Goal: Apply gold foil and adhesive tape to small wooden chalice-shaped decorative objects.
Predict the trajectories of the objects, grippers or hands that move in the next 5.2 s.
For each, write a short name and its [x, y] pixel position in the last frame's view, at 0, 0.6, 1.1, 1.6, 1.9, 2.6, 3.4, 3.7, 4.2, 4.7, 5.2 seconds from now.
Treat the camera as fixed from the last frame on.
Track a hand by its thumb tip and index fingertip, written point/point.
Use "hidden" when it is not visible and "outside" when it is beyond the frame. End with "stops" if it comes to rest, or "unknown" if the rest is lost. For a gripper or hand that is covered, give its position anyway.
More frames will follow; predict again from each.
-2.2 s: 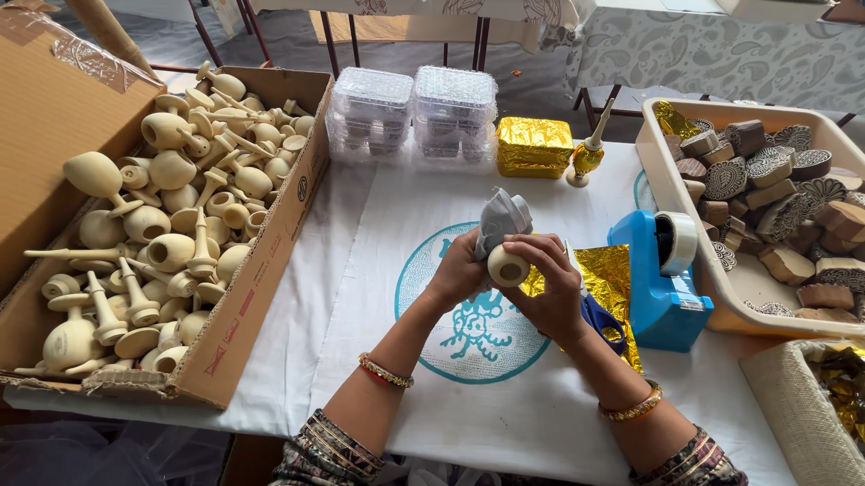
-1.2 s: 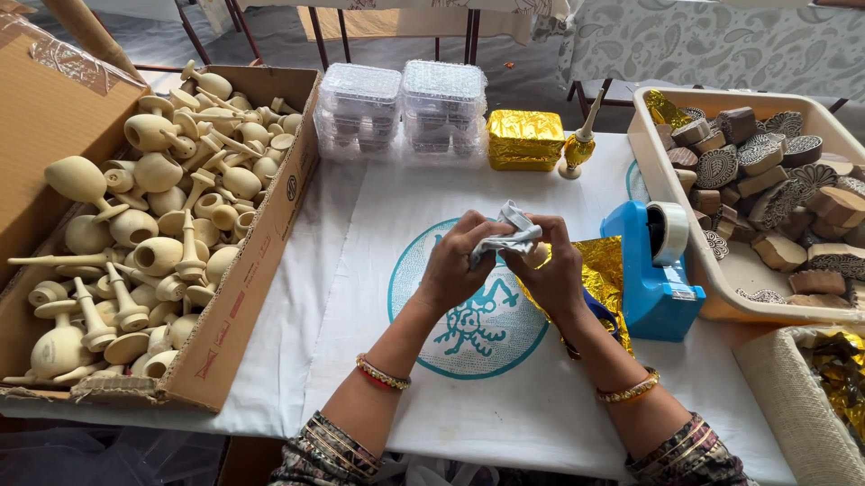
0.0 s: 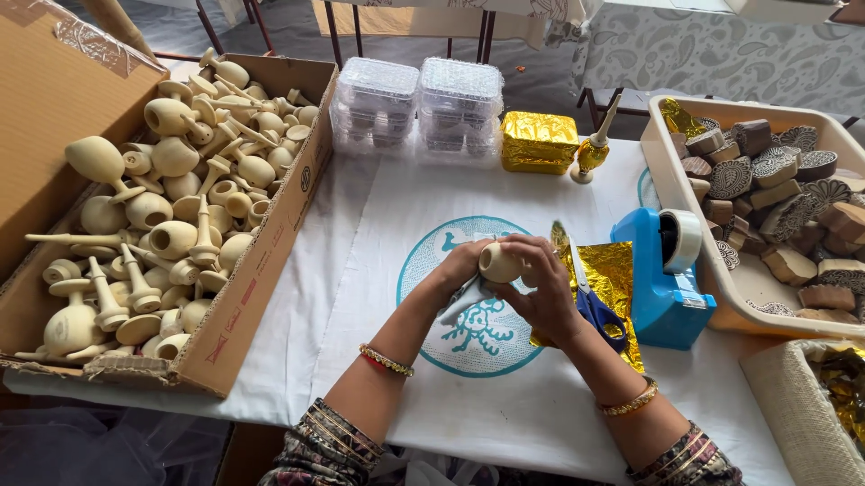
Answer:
small wooden chalice: [500, 263] [499, 255] [499, 263] [503, 264] [511, 256] [527, 249] [503, 265] [506, 259] [508, 252] [506, 270] [506, 268]
light grey cloth: [466, 293] [436, 267] [386, 272] [404, 268] [404, 268] [404, 268] [392, 263] [431, 270] [486, 240] [475, 258] [444, 219]
left hand: [493, 241]/[508, 255] [420, 228]/[417, 190] [454, 260]/[455, 243] [509, 287]/[515, 242] [519, 280]/[513, 231] [522, 274]/[518, 250] [455, 249]/[460, 236] [436, 256]/[439, 234] [490, 231]/[500, 232] [481, 236]/[491, 252] [443, 231]/[432, 193]
right hand: [484, 290]/[497, 257] [495, 267]/[501, 225] [492, 278]/[494, 236] [492, 283]/[510, 250] [498, 275]/[515, 242] [520, 259]/[523, 228] [493, 284]/[501, 243] [496, 272]/[507, 240] [497, 281]/[504, 238] [488, 293]/[497, 253] [483, 296]/[492, 243]

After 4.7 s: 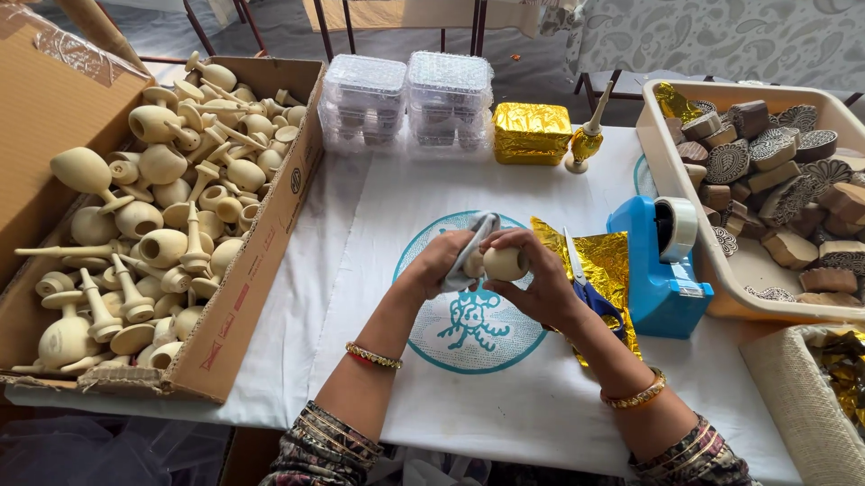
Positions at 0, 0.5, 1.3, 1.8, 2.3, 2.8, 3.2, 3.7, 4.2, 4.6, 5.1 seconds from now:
light grey cloth: [469, 251] [438, 212] [430, 233] [430, 233] [430, 233] [430, 233] [434, 186] [508, 224] [496, 231] [499, 233] [471, 217]
pointed wooden spire lid: [193, 243] [193, 243] [193, 243] [292, 239] [423, 233] [547, 230] [544, 227] [532, 246] [499, 248] [498, 246] [519, 228]
left hand: [476, 229]/[486, 245] [437, 225]/[425, 186] [431, 200]/[421, 195] [211, 201]/[191, 185] [425, 199]/[425, 189] [452, 231]/[447, 212] [431, 209]/[440, 200] [504, 221]/[509, 227] [484, 219]/[492, 226] [483, 217]/[496, 225] [461, 207]/[470, 211]
right hand: [482, 287]/[491, 246] [478, 290]/[486, 236] [485, 267]/[505, 218] [499, 256]/[519, 222] [504, 256]/[523, 225] [537, 235]/[544, 216] [543, 228]/[545, 212] [518, 249]/[524, 237] [512, 258]/[518, 250] [512, 256]/[511, 256] [531, 236]/[532, 230]

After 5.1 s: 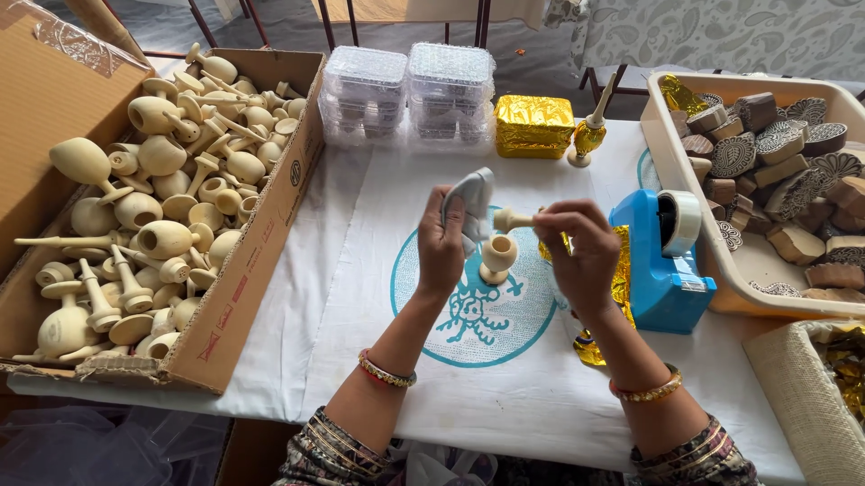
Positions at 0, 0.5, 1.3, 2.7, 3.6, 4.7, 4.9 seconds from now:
light grey cloth: [469, 207] [403, 232] [379, 306] stops
pointed wooden spire lid: [520, 220] [529, 271] [516, 294] stops
gold foil sheet with silver back: [612, 274] [612, 274] [612, 274] [612, 274] [585, 297] [447, 168] [434, 183]
blue-handled scissors: [597, 316] [597, 316] [597, 316] [597, 316] [588, 308] [578, 353] [578, 353]
left hand: [462, 199]/[472, 203] [466, 228]/[465, 222] [458, 221]/[463, 218] [458, 230]/[461, 222] [552, 316]/[582, 279] [422, 183]/[417, 177] [427, 191]/[422, 186]
right hand: [533, 228]/[534, 223] [524, 252]/[531, 225] [535, 229]/[538, 215] outside [580, 273]/[588, 259] [543, 263]/[544, 227] [499, 274]/[512, 217]

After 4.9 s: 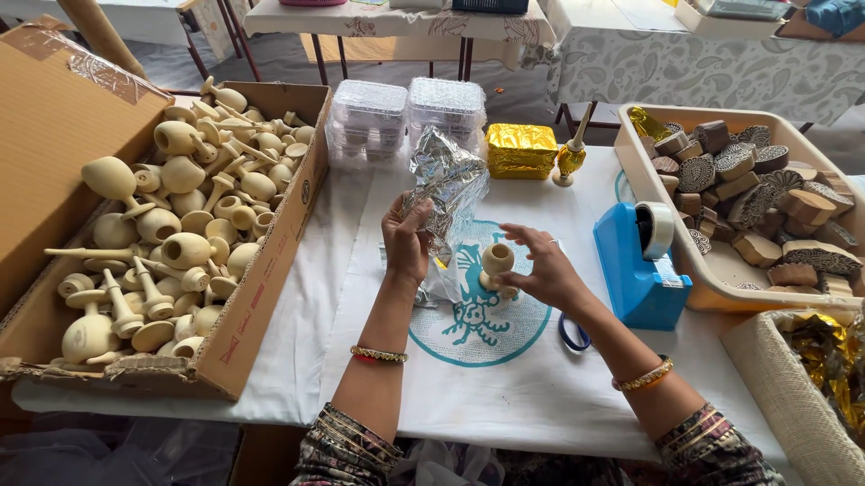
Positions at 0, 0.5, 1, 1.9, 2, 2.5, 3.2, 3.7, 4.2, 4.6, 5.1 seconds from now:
small wooden chalice: [496, 265] [520, 242] [539, 236] [521, 250] [517, 248] [464, 225] [494, 261] stops
gold foil sheet with silver back: [445, 185] [498, 213] [519, 237] [503, 253] [496, 251] [490, 226] [510, 268] [500, 267] [498, 270] [503, 269] [507, 257]
left hand: [427, 203]/[423, 198] [492, 239]/[488, 240] [506, 257]/[509, 226] [506, 269]/[508, 241] [500, 263]/[508, 242] [481, 244]/[480, 220] [496, 282]/[509, 236] [508, 259]/[501, 249] [506, 255]/[496, 251] [522, 270]/[516, 244] [511, 285]/[516, 228]
right hand: [494, 277]/[504, 225] [515, 256]/[522, 219] [527, 252]/[537, 216] [509, 273]/[517, 230] [506, 277]/[517, 231] [512, 260]/[532, 207] [519, 265]/[511, 241] [496, 275]/[507, 231] [504, 265]/[518, 220] [512, 264]/[509, 252] [525, 250]/[511, 243]

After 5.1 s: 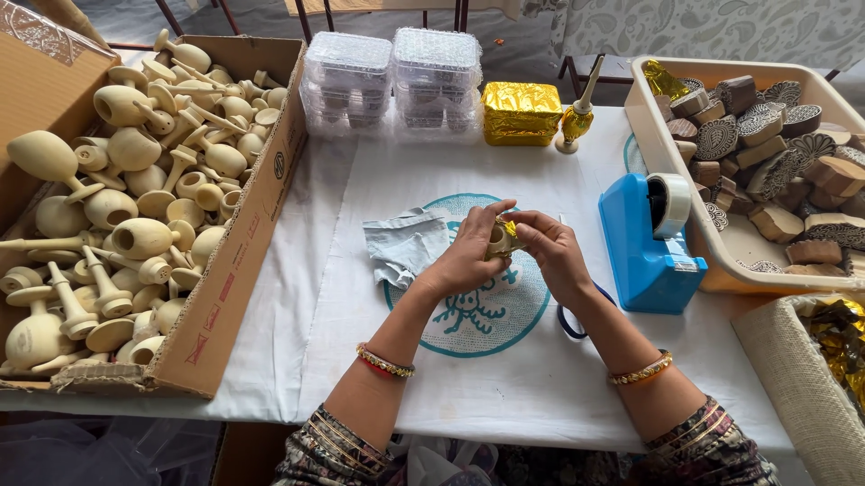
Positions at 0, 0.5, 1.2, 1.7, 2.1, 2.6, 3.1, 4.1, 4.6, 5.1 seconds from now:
small wooden chalice: [497, 239] [489, 228] [528, 224] [502, 246] [500, 252] [501, 243] [507, 240] [506, 231] [506, 232] [512, 239]
gold foil sheet with silver back: [504, 235] [504, 224] [509, 225] [485, 246] [484, 253] [486, 253] [485, 232] [505, 242] [514, 245] [525, 251]
left hand: [508, 264]/[514, 202] [513, 246]/[494, 210] [492, 222]/[482, 190] [474, 223]/[475, 247] [469, 276]/[475, 248] [468, 256]/[483, 232] [463, 253]/[479, 205] [467, 215]/[416, 176] [494, 226]/[472, 199] [513, 237]/[502, 226]
right hand: [524, 227]/[509, 219] [515, 230]/[513, 201] [505, 240]/[516, 199] [507, 235]/[502, 233] [505, 237]/[503, 232] [497, 264]/[495, 223] [508, 258]/[504, 223] [503, 247]/[514, 204] [519, 232]/[537, 192] [524, 242]/[532, 190]

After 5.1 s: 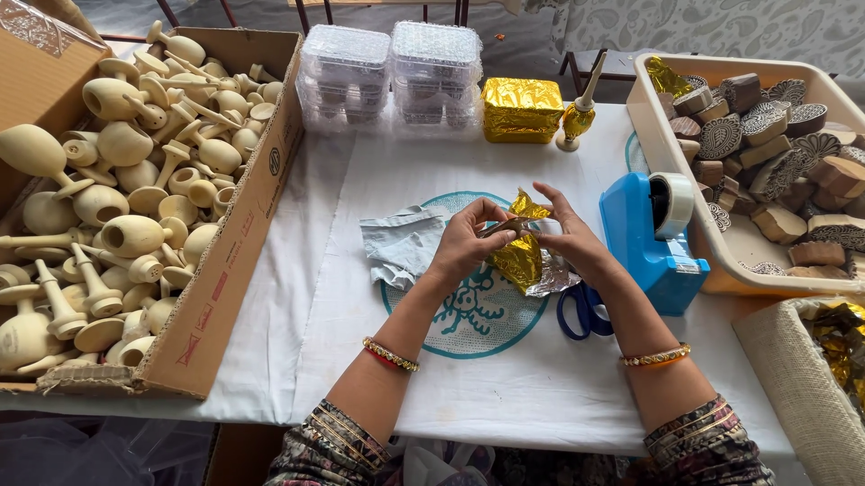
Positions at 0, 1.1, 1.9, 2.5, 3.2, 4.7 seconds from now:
left hand: [515, 235]/[504, 223] [522, 237]/[499, 179] [522, 234]/[526, 229] [526, 238]/[529, 227] [521, 230]/[524, 228] [517, 229]/[504, 232]
right hand: [526, 239]/[534, 186] [526, 224]/[524, 216] [528, 241]/[539, 215] [524, 227]/[530, 219] [560, 299]/[536, 233] [520, 246]/[526, 243]

